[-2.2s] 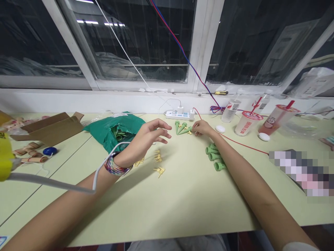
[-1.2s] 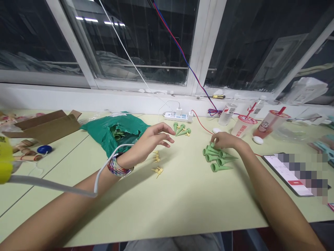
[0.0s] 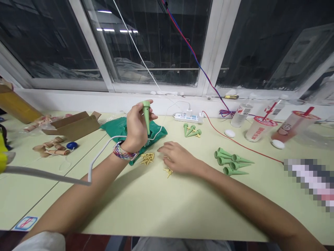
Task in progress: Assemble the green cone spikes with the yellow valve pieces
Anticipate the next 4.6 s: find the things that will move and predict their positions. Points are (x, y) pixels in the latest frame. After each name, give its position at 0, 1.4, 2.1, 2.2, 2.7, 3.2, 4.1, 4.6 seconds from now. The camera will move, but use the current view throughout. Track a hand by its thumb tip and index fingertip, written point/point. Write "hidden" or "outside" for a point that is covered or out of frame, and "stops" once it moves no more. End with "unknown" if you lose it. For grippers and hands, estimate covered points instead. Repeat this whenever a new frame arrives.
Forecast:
green cone spike: (147, 115) (155, 120) (159, 120) (159, 119) (163, 120) (185, 124) (191, 122) (191, 123)
yellow valve stem: hidden hidden hidden (162, 157) (168, 133) (179, 116) (184, 117) (184, 118)
left hand: (143, 100)/(153, 102) (153, 106)/(162, 108) (156, 108)/(165, 109) (156, 109)/(165, 110) (159, 110)/(167, 110) (174, 117)/(178, 113) (178, 122)/(176, 115) (180, 123)/(178, 116)
right hand: (164, 158)/(158, 154) (164, 157)/(159, 157) (161, 158)/(160, 156) (162, 158)/(162, 159) (168, 135)/(168, 135) (181, 118)/(182, 116) (186, 118)/(184, 114) (186, 117)/(185, 115)

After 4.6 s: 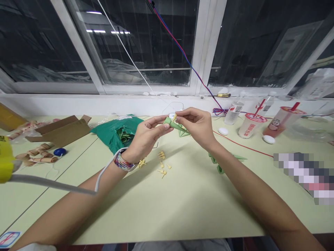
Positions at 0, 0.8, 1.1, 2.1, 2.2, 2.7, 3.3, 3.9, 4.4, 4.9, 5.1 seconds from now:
green cone spike: (173, 125) (173, 126) (172, 126) (160, 133) (161, 134) (160, 134) (154, 126) (161, 128) (166, 133) (166, 130) (164, 130)
yellow valve stem: (175, 119) (173, 122) (173, 122) (165, 128) (165, 129) (164, 129) (160, 123) (168, 125) (172, 130) stops
small yellow valve cap: (170, 167) (170, 167) (170, 167) (170, 167) (170, 167) (170, 167) (175, 146) (179, 129) (176, 132) (175, 130) (175, 129)
left hand: (171, 125)/(169, 118) (171, 126)/(168, 120) (170, 125)/(168, 120) (161, 120)/(164, 128) (160, 121)/(162, 130) (161, 121)/(163, 128) (159, 117)/(160, 117) (168, 126)/(167, 117) (175, 132)/(173, 123) stops
right hand: (176, 118)/(176, 116) (175, 121)/(174, 122) (174, 123)/(175, 123) (164, 132)/(170, 131) (163, 133)/(170, 132) (161, 132)/(169, 132) (170, 170)/(175, 165) (183, 134)/(185, 133) (178, 135)/(179, 134) (172, 126)/(177, 140) (173, 122)/(177, 136)

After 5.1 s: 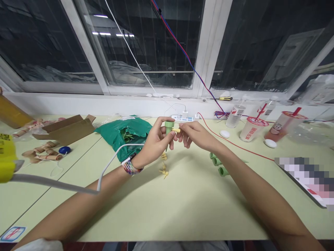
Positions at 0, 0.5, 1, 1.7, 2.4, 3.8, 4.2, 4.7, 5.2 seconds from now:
green cone spike: (168, 130) (168, 131) (168, 130) (168, 138) (168, 137) (171, 134) (166, 136) (167, 132) (171, 127)
left hand: (178, 131)/(175, 123) (178, 130)/(174, 122) (177, 130)/(175, 123) (179, 134)/(173, 134) (178, 136)/(171, 135) (173, 140)/(178, 132) (175, 136)/(168, 132) (178, 133)/(176, 125) (177, 133)/(177, 124)
right hand: (177, 124)/(180, 137) (180, 127)/(179, 134) (176, 130)/(179, 133) (177, 131)/(179, 137) (177, 133)/(179, 138) (173, 132)/(179, 139) (173, 131)/(177, 137) (173, 124)/(174, 138) (174, 123)/(183, 132)

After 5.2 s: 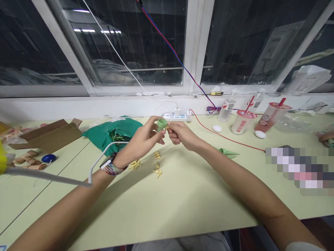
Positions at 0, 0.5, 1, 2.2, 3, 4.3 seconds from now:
green cone spike: (161, 126) (163, 129) (164, 130) (181, 140) (181, 137) (182, 137)
yellow valve stem: (166, 128) (166, 126) (166, 126) (187, 140) stops
left hand: (167, 132)/(167, 123) (168, 128)/(165, 134) (169, 129)/(166, 136) (166, 132)/(167, 129) (167, 134)/(168, 132) (168, 134)/(170, 133)
right hand: (164, 122)/(174, 131) (166, 123)/(173, 131) (167, 124)/(172, 132) (190, 137)/(191, 139) (191, 137)/(188, 137) (193, 130)/(191, 128)

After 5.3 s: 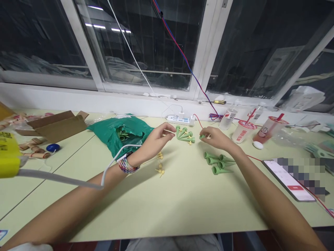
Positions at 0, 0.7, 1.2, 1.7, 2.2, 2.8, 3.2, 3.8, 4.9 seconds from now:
green cone spike: (204, 137) (171, 128) (153, 116) (155, 117) (160, 118) (163, 123) (160, 122) (168, 127) (172, 126)
yellow valve stem: hidden hidden hidden hidden hidden (146, 168) (144, 167) (172, 123) (175, 120)
left hand: (175, 134)/(176, 132) (173, 125)/(171, 118) (155, 110)/(155, 107) (157, 113)/(159, 108) (161, 112)/(163, 110) (168, 119)/(162, 117) (166, 115)/(161, 112) (168, 121)/(164, 116) (173, 127)/(168, 122)
right hand: (202, 138)/(200, 137) (170, 122)/(174, 117) (148, 169)/(142, 170) (149, 170)/(142, 170) (143, 171)/(144, 171) (150, 169)/(145, 170) (147, 168)/(141, 172) (174, 123)/(172, 122) (175, 122)/(178, 119)

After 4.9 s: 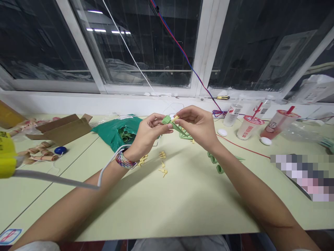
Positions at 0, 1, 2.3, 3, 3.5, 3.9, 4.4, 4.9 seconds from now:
green cone spike: (173, 125) (173, 125) (160, 117) (164, 120) (165, 124) (164, 124) (166, 127) (166, 127)
yellow valve stem: (175, 119) (174, 120) (166, 114) (170, 118) (171, 119) (171, 121) (172, 123) (172, 124)
left hand: (174, 125)/(169, 120) (176, 126)/(171, 124) (163, 115)/(161, 109) (169, 118)/(166, 112) (171, 119)/(165, 113) (172, 120)/(166, 115) (177, 127)/(165, 117) (177, 127)/(165, 118)
right hand: (176, 120)/(178, 117) (176, 122)/(178, 124) (169, 156)/(167, 157) (180, 123)/(183, 120) (182, 120)/(184, 118) (184, 123)/(182, 122) (175, 125)/(178, 127) (176, 127)/(179, 126)

